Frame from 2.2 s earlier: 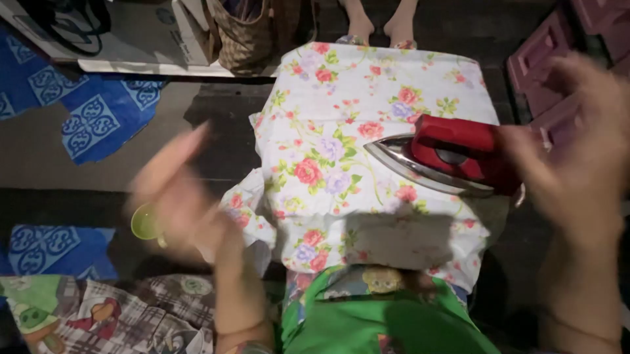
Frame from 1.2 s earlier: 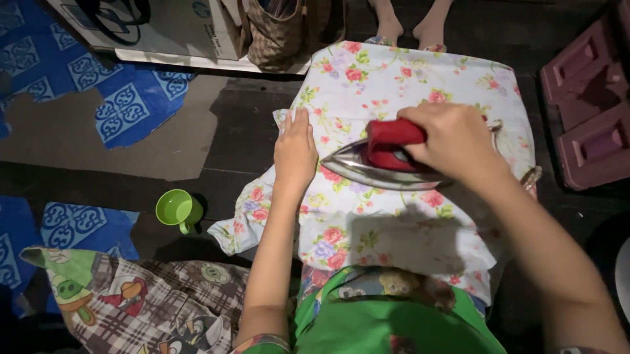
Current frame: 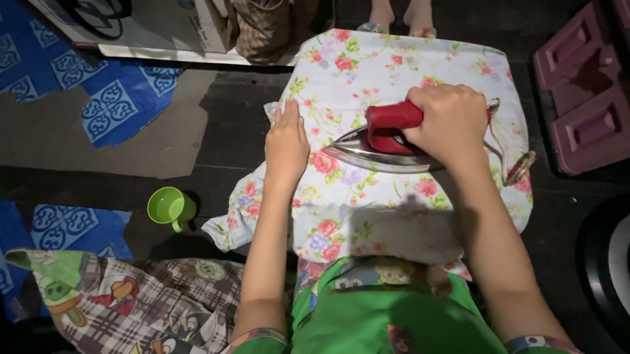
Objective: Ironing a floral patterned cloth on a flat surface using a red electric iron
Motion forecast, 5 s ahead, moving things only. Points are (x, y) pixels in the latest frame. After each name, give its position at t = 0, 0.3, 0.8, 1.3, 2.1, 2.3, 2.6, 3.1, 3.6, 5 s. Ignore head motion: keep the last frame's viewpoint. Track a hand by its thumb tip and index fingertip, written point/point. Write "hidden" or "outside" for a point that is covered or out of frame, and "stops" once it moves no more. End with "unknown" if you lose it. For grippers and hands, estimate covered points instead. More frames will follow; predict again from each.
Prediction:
red electric iron: (407, 139) (406, 133) (407, 132) (408, 133) (408, 134) (409, 135) (409, 133) (412, 133) (415, 127) (422, 103)
right hand: (413, 115)/(417, 110) (411, 111)/(421, 106) (411, 108)/(427, 110) (416, 114)/(426, 111) (416, 113)/(425, 109) (418, 114)/(424, 111) (417, 113)/(425, 111) (425, 112)/(429, 108) (425, 109)/(432, 102) (427, 85)/(437, 76)

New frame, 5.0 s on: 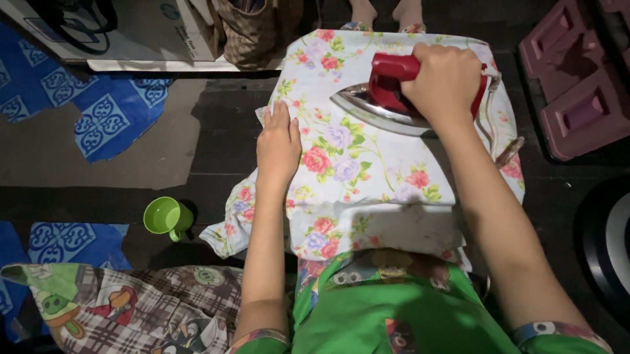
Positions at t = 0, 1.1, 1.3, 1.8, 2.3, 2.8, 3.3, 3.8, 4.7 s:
red electric iron: (408, 96) (413, 113) (420, 131) (423, 133) (421, 142) (420, 140) (421, 134) (418, 143) (405, 134)
right hand: (413, 79)/(423, 69) (417, 89)/(425, 89) (422, 109)/(425, 98) (426, 108)/(433, 103) (425, 121)/(429, 113) (425, 117)/(431, 111) (421, 111)/(432, 104) (424, 119)/(428, 113) (411, 112)/(414, 104)

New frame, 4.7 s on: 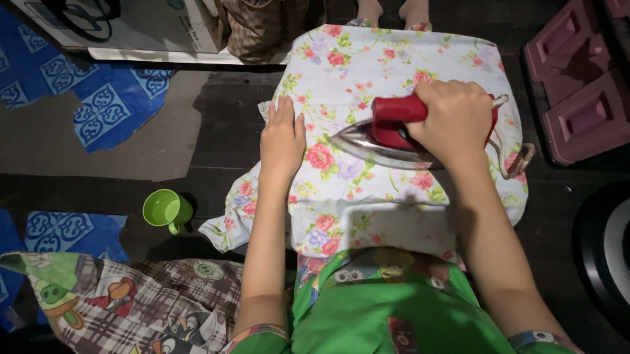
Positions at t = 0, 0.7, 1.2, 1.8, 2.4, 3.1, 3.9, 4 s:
red electric iron: (411, 133) (407, 135) (399, 131) (397, 128) (394, 141) (404, 141) (395, 137) (395, 137)
right hand: (418, 110)/(422, 103) (415, 114)/(418, 106) (406, 106)/(407, 100) (404, 104)/(406, 99) (401, 121)/(401, 112) (409, 119)/(416, 115) (400, 115)/(403, 108) (400, 116)/(402, 109)

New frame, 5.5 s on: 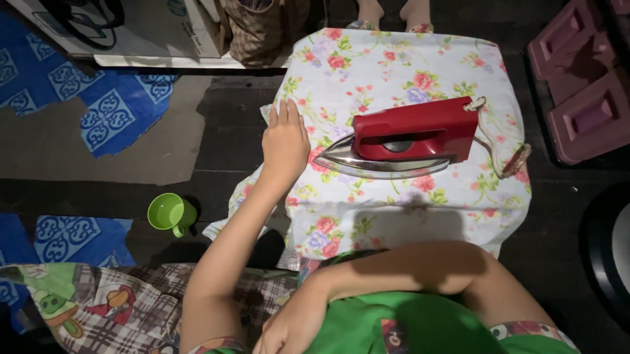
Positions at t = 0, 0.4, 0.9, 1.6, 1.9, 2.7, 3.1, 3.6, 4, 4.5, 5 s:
right hand: outside outside/(291, 353) outside/(289, 348) outside outside (264, 352)/outside (255, 350)/outside (257, 351)/outside outside outside outside

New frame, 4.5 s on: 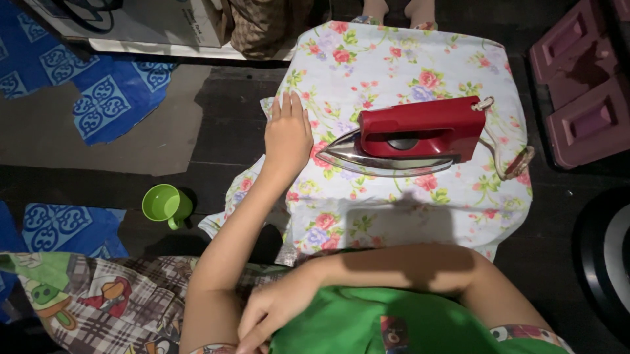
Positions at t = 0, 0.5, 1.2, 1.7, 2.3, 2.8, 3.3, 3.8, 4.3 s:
left hand: (305, 113)/(294, 93) (305, 113)/(294, 94) (305, 113)/(294, 93) (306, 114)/(295, 95) (307, 114)/(295, 96) (360, 152)/(352, 154) (356, 251)/(330, 255) (363, 266)/(337, 267) (358, 231)/(328, 236)
right hand: (249, 350)/outside (249, 353)/(249, 352) outside/(237, 351) (323, 281)/(314, 276) (319, 233)/(312, 229) (405, 257)/(410, 259) (409, 273)/(415, 268) (441, 207)/(441, 216) (448, 223)/(447, 227)

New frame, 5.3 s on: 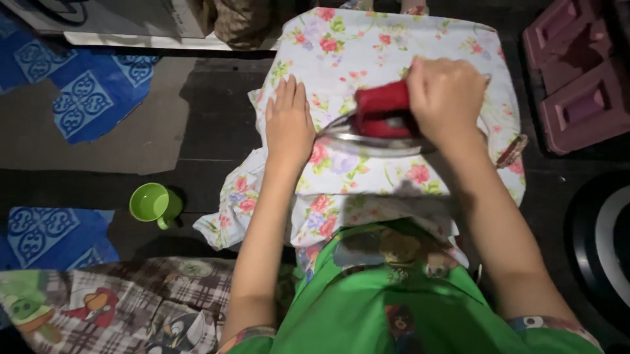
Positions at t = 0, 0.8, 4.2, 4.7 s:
red electric iron: (396, 119) (410, 103) (410, 109) (410, 109)
right hand: (417, 61)/(421, 87) (421, 50)/(422, 59) (605, 246)/(619, 221) (573, 214)/(582, 175)

